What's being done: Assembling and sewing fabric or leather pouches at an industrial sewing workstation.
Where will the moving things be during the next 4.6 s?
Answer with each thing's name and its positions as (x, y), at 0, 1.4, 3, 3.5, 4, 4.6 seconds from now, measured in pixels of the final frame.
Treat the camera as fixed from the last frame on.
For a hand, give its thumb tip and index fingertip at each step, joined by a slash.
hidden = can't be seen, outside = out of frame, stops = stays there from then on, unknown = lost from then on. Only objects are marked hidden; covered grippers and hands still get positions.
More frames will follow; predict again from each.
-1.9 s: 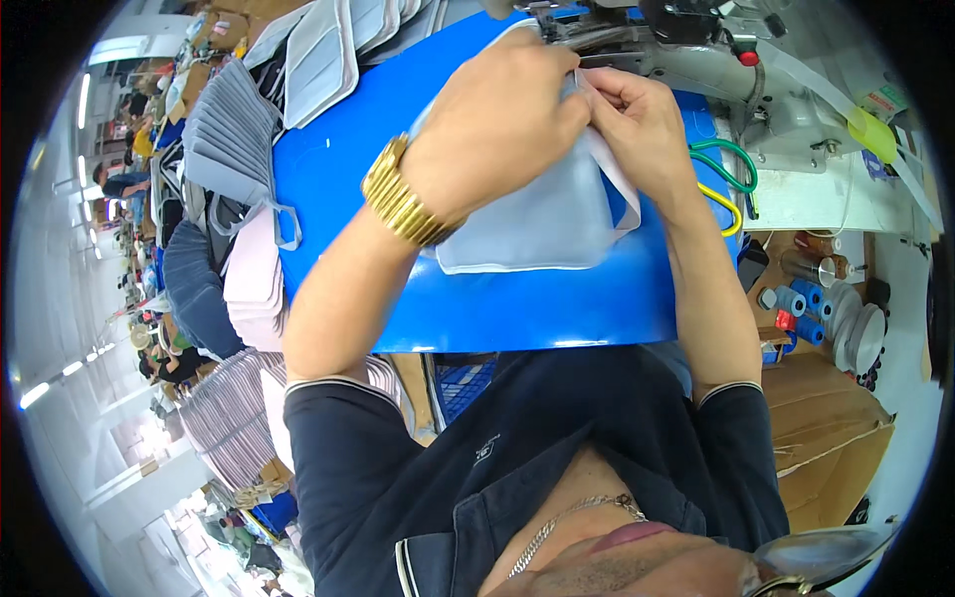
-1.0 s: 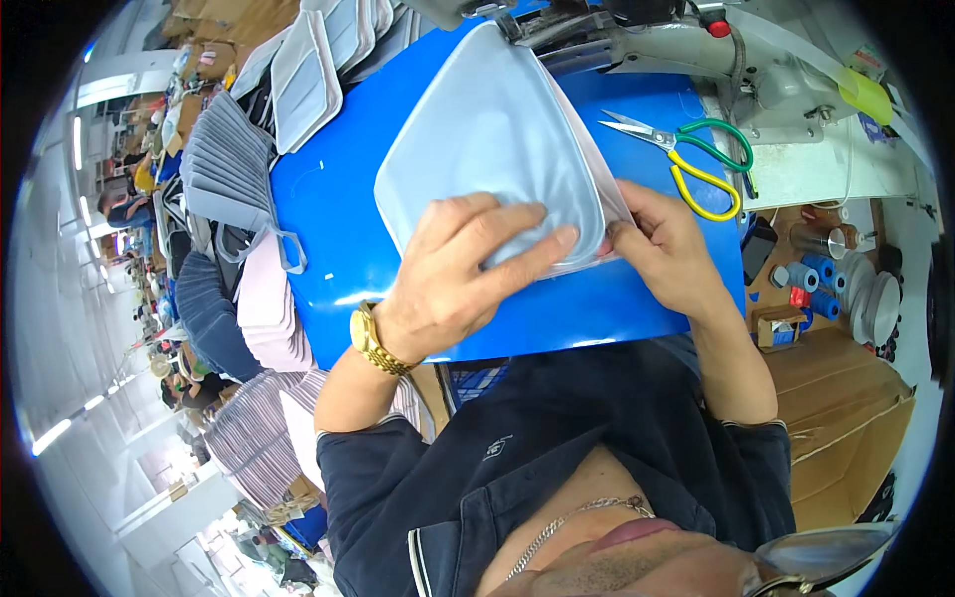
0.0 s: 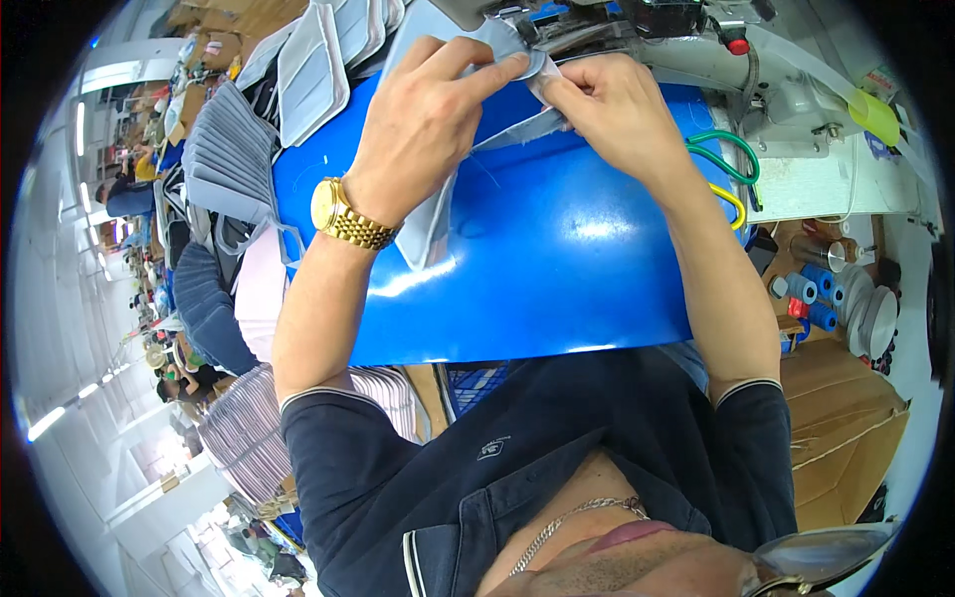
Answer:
gray fabric pouch with pink zipper gusset: (445, 97) (521, 181) (526, 81) (532, 54) (484, 89) (560, 194)
left hand: (469, 89)/(524, 64) (452, 211)/(455, 195) (435, 117)/(405, 101) (553, 125)/(557, 71) (529, 130)/(546, 87) (357, 342)/(332, 323)
right hand: (549, 84)/(563, 105) (710, 78)/(687, 84) unknown

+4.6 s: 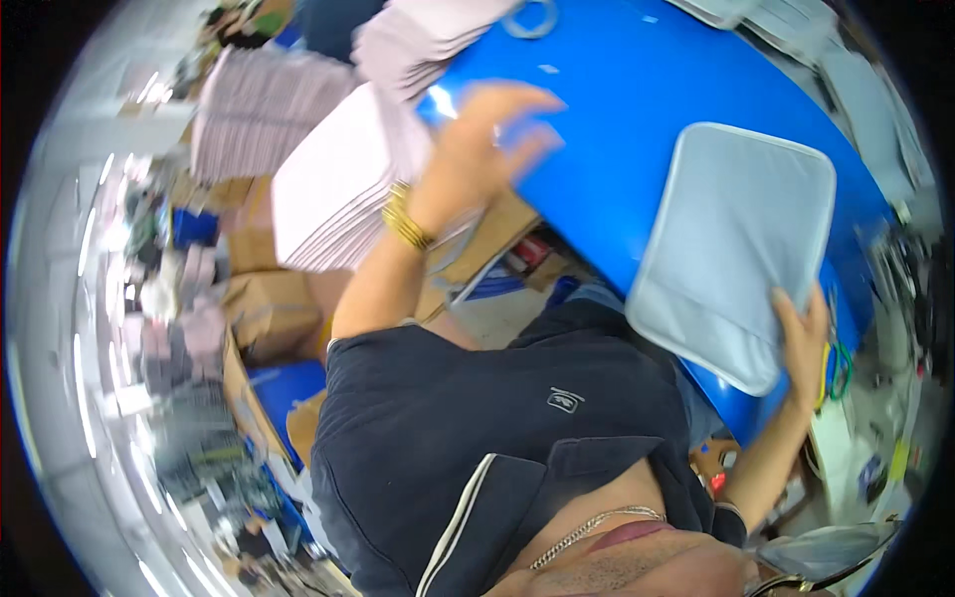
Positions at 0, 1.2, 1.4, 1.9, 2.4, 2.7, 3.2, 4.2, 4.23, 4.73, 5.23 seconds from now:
gray fabric pouch with pink zipper gusset: (734, 251) (655, 241) (679, 241) (727, 245) (706, 284) (708, 291) (745, 284) (771, 223) (778, 225) (787, 226) (816, 156)
pink fabric panel with gray lining: hidden (498, 13) (748, 192) (766, 230) (756, 243) (761, 252) (816, 291) (800, 321) (805, 323) (809, 305) (841, 241)
left hand: (535, 150)/(542, 110) (446, 19)/outside (665, 181)/(678, 158) (747, 217)/(746, 191) (742, 252)/(745, 225) (751, 260)/(758, 241) (822, 212)/(820, 194) (857, 187)/(861, 165) (861, 194)/(857, 159) (851, 223)/(847, 199) (829, 223)/(837, 201)
right hand: (779, 291)/(787, 261) (659, 331)/(668, 322) (702, 328)/(718, 323) (791, 305)/(806, 315) (790, 329)/(802, 338) (777, 330)/(789, 325) (819, 276)/(818, 254) (846, 251)/(849, 244) (843, 253)/(848, 247) (833, 284)/(840, 265) (856, 248)/(853, 238)

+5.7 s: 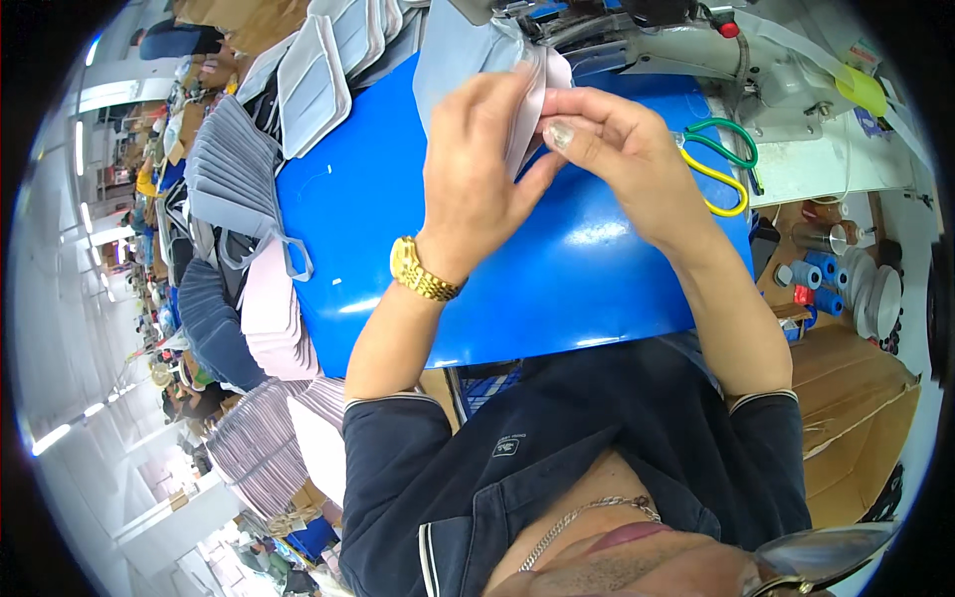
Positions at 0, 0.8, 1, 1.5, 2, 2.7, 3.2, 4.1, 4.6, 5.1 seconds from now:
gray fabric pouch with pink zipper gusset: (466, 63) (474, 66) (456, 55) (540, 201) (505, 132) (443, 80) (467, 71) (429, 83) (545, 239) (545, 169)
pink fabric panel with gray lining: (552, 78) (555, 83) (540, 68) (615, 201) (581, 138) (560, 109) (544, 98) (544, 67) (610, 250) (626, 234)
left hand: (534, 137)/(533, 73) (531, 126)/(553, 98) (531, 93)/(549, 65) (549, 79)/(542, 57) (599, 206)/(580, 164) (546, 77)/(543, 56) (506, 118)/(525, 67) (532, 82)/(546, 57) (552, 67)/(546, 64) (618, 286)/(595, 210)
right hand: (553, 133)/(529, 110) (518, 115)/(514, 141) (513, 100)/(516, 128) (564, 101)/(576, 124) (582, 184)/(595, 210) (547, 85)/(575, 116) (535, 107)/(554, 142) (517, 96)/(518, 130) (551, 88)/(560, 115) (566, 109)/(546, 80)

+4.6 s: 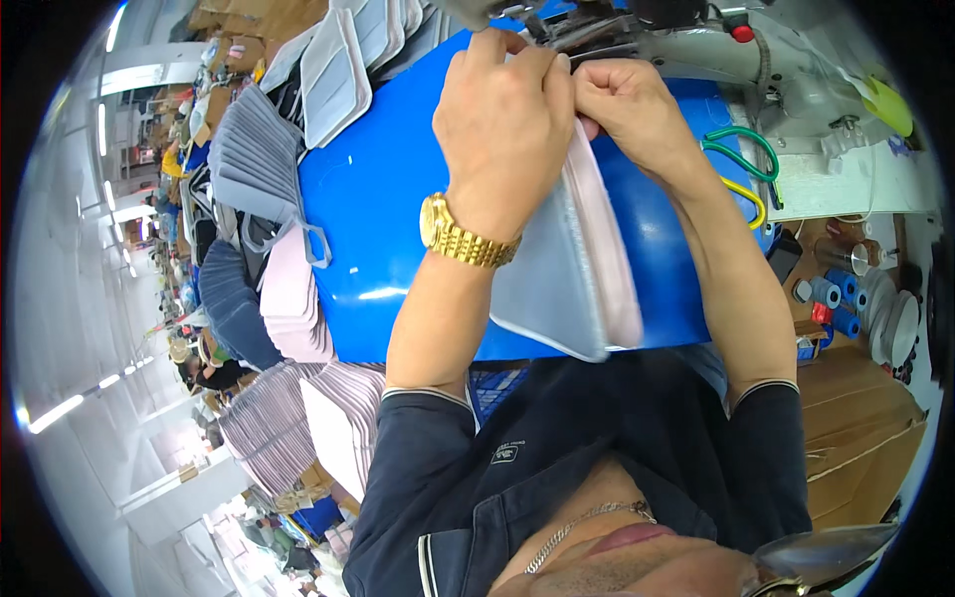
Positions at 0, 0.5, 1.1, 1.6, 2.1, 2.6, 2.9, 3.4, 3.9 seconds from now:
gray fabric pouch with pink zipper gusset: (549, 239) (549, 169) (534, 173) (506, 105) (486, 40) (477, 61) (455, 64) (463, 63) (438, 78)
pink fabric panel with gray lining: (615, 254) (630, 239) (617, 217) (600, 173) (566, 133) (569, 82) (555, 79) (567, 83) (550, 64)
left hand: (558, 64)/(554, 61) (619, 292)/(597, 213) (576, 282)/(601, 259) (572, 178)/(586, 154) (548, 83)/(552, 64) (510, 116)/(494, 93) (507, 120)/(531, 66) (541, 133)/(560, 92) (540, 85)/(551, 56)
right hand: (560, 84)/(571, 113) (574, 107)/(556, 77) (597, 158)/(581, 117) (576, 102)/(548, 65) (570, 91)/(559, 80) (542, 143)/(535, 110) (549, 112)/(539, 129) (534, 105)/(512, 144) (535, 84)/(518, 121)

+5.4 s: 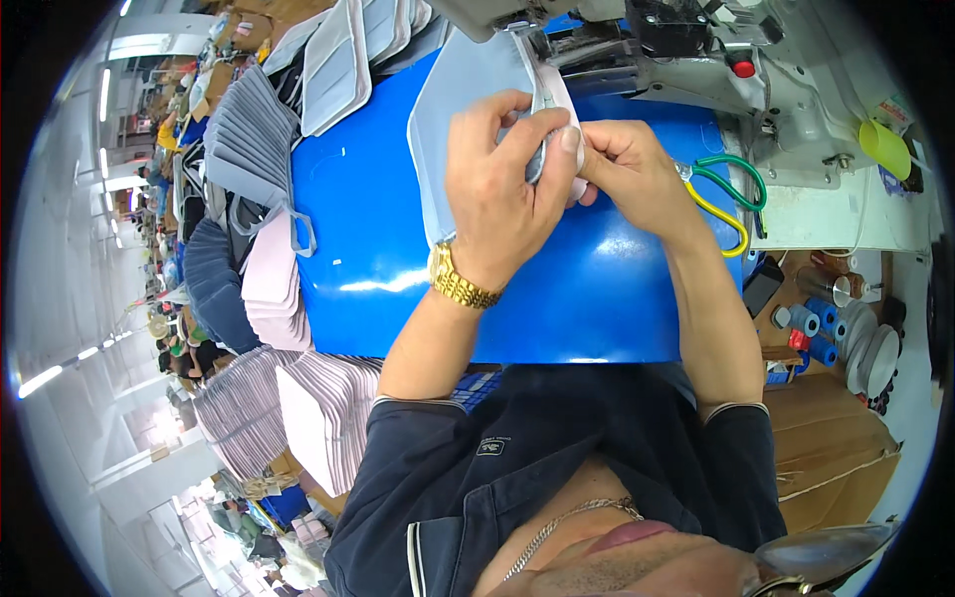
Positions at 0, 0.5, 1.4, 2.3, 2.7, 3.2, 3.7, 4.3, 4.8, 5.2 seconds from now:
gray fabric pouch with pink zipper gusset: (470, 97) (471, 85) (468, 88) (497, 222) (556, 237) (558, 204) (551, 186) (540, 153) (529, 98) (514, 84)
pink fabric panel with gray lining: (564, 101) (563, 104) (563, 105) (534, 258) (609, 246) (609, 206) (598, 167) (593, 145) hidden hidden
left hand: (564, 135)/(561, 114) (510, 135)/(496, 127) (521, 156)/(541, 117) (559, 84)/(556, 75) (547, 110)/(546, 89) (548, 85)/(539, 63) (554, 121)/(521, 141) (556, 103)/(534, 138) (561, 34)/(554, 70) (564, 45)/(562, 73)
right hand: (561, 146)/(557, 174) (543, 127)/(554, 149) (519, 137)/(500, 165) (542, 102)/(529, 132) (562, 105)/(572, 128) (680, 89)/(676, 123) (586, 190)/(611, 208) (575, 116)/(600, 146) unknown

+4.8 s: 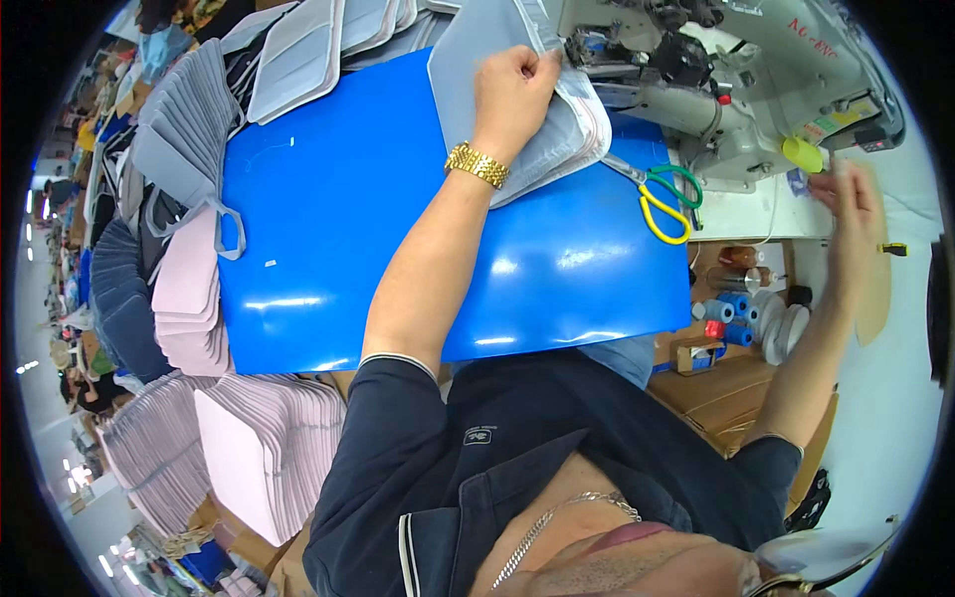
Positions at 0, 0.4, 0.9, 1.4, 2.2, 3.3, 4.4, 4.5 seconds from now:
gray fabric pouch with pink zipper gusset: (515, 104) (502, 90) (476, 107) (431, 139) (308, 133) hidden hidden hidden
left hand: (561, 55)/(541, 84) (561, 65)/(547, 88) (532, 95)/(510, 118) (472, 167)/(456, 173) (212, 179)/(236, 169) (478, 115)/(450, 91) stops
right hand: (838, 168)/(828, 161) (899, 144)/(895, 139) unknown

